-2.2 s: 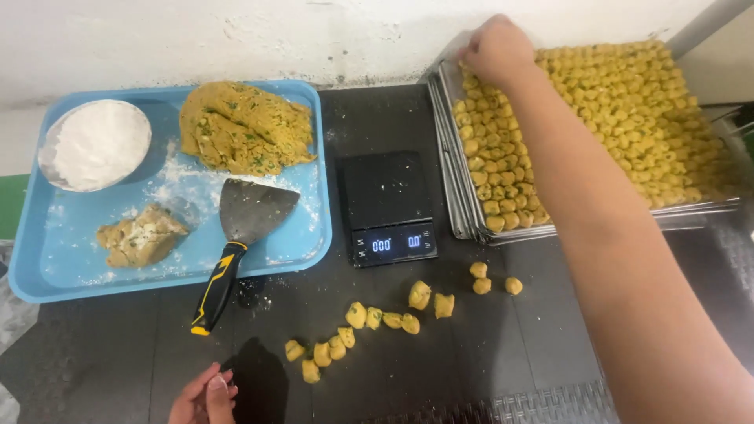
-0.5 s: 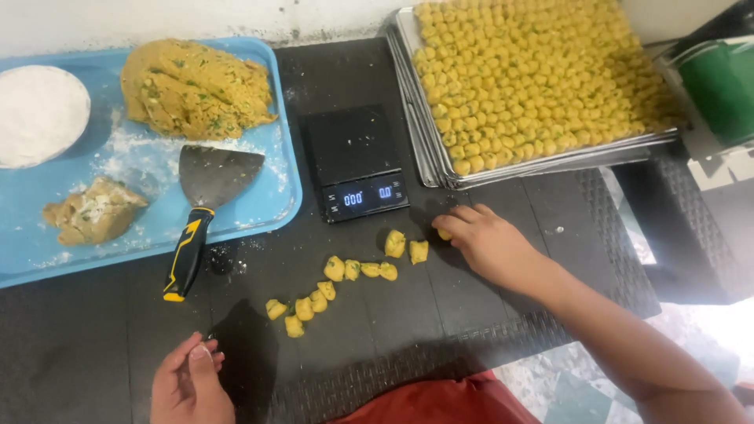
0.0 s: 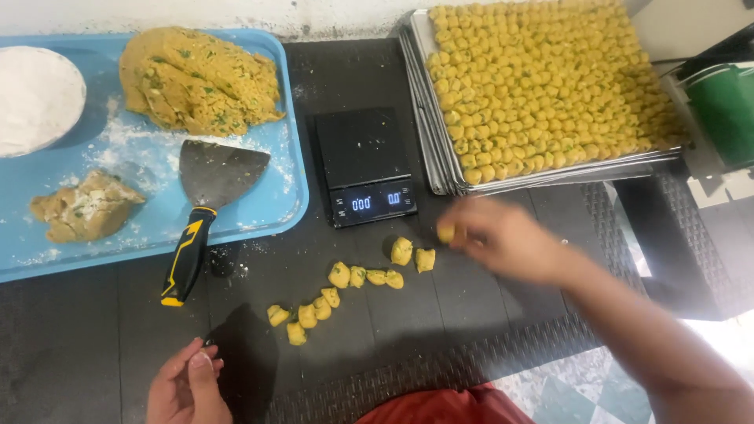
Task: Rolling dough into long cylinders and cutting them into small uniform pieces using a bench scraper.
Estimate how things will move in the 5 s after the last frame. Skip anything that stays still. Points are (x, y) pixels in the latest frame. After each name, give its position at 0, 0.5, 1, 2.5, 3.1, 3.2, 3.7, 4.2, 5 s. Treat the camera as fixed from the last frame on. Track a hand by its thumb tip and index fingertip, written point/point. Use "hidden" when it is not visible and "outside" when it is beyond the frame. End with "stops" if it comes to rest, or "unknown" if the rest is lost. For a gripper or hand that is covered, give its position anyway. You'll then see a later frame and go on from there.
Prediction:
small yellow dough ball: (447, 233) (416, 39) (422, 46) hidden hidden hidden hidden hidden hidden
cut yellow dough piece: (425, 259) (425, 259) (425, 259) (425, 259) (425, 259) (425, 259) (426, 260) (402, 310) (434, 265)
left hand: (198, 351)/(198, 343) (199, 354)/(197, 346) (201, 351)/(198, 342) (188, 367)/(192, 352) (205, 369)/(219, 372) (201, 363)/(209, 357) (214, 351)/(215, 343) (426, 326)/(409, 296) (370, 341)/(366, 319)
right hand: (456, 242)/(441, 231) (436, 33)/(411, 28) (434, 35)/(415, 44) (432, 64)/(421, 66) (420, 19)/(432, 32) (422, 24)/(428, 28) (433, 280)/(414, 234) (405, 331)/(400, 303) (430, 285)/(403, 283)

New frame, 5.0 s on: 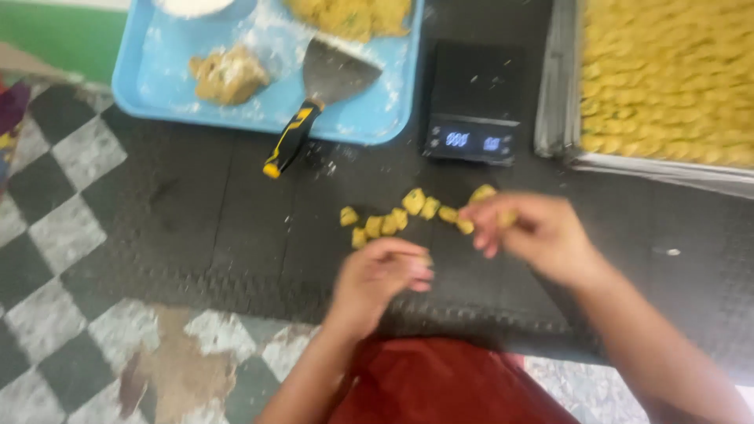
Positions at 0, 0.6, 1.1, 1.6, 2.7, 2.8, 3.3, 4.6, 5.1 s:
cut yellow dough piece: (508, 219) (479, 86) (479, 86) (454, 152) (598, 264) (616, 278) hidden hidden hidden
left hand: (420, 267)/(422, 249) (307, 248)/(327, 260) (375, 261)/(371, 256) (377, 195)/(389, 176) (407, 212)/(412, 209) (385, 188)/(391, 183) (281, 200)/(270, 188) (328, 209)/(338, 195) (295, 198)/(322, 226)
right hand: (498, 233)/(472, 221) (538, 56)/(520, 54) (534, 84)/(526, 56) (429, 178)/(427, 154) (562, 287)/(541, 281) (632, 270)/(572, 272) (527, 229)/(522, 217) (468, 96)/(466, 78) outside

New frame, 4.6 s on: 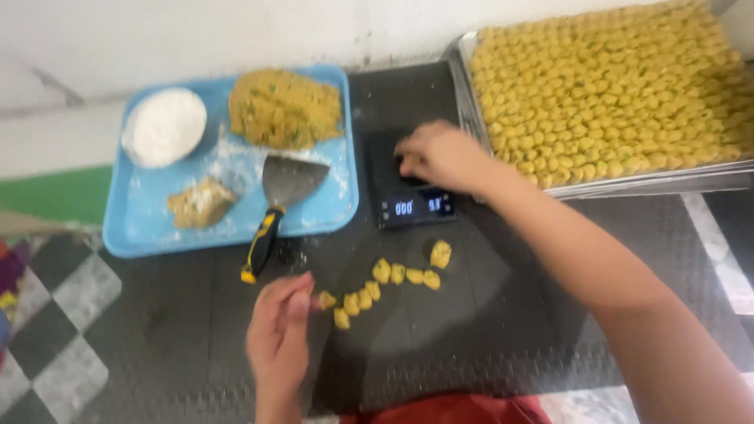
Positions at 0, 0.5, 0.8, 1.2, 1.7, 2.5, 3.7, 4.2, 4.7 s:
cut yellow dough piece: (325, 300) (325, 300) (325, 300) (320, 303) (405, 155) (405, 155) hidden hidden hidden
small yellow dough scrap: hidden hidden hidden hidden hidden (351, 277) (284, 330) (388, 312) hidden
left hand: (301, 297)/(308, 281) (271, 293)/(303, 311) (286, 289)/(291, 284) (318, 308)/(315, 299) (385, 167)/(390, 140) (359, 286)/(358, 270) (287, 335)/(283, 324) (394, 324)/(389, 301) (415, 332)/(413, 314)
right hand: (405, 169)/(400, 155) (476, 28)/(474, 39) (460, 39)/(467, 42) (492, 43)/(489, 52) (521, 264)/(514, 247) (410, 227)/(420, 230) (395, 158)/(408, 162) (446, 299)/(423, 286) (421, 330)/(418, 327)

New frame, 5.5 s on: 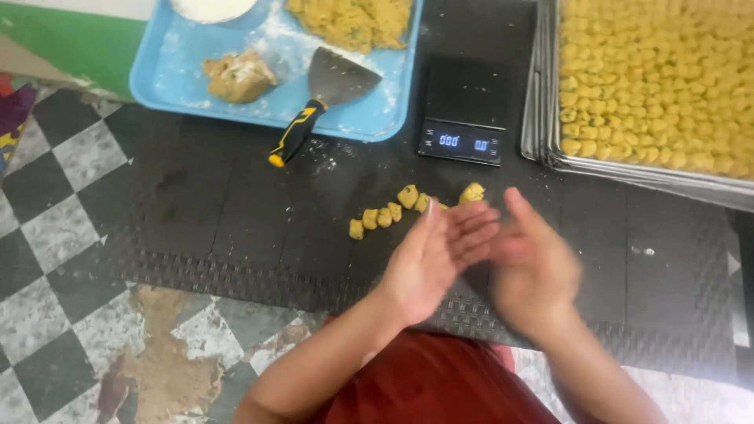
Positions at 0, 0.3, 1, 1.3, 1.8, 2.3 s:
cut yellow dough piece: (356, 230) (356, 230) (352, 236) (351, 238) (355, 211) (391, 242)
left hand: (428, 203)/(482, 202) (415, 213)/(487, 217) (346, 162)/(410, 149) (364, 249)/(349, 216) (351, 217)/(347, 204) (395, 216)/(407, 237)
right hand: (521, 218)/(509, 209) (400, 333)/(395, 227) (475, 179)/(448, 160) outside outside (494, 210)/(469, 185)

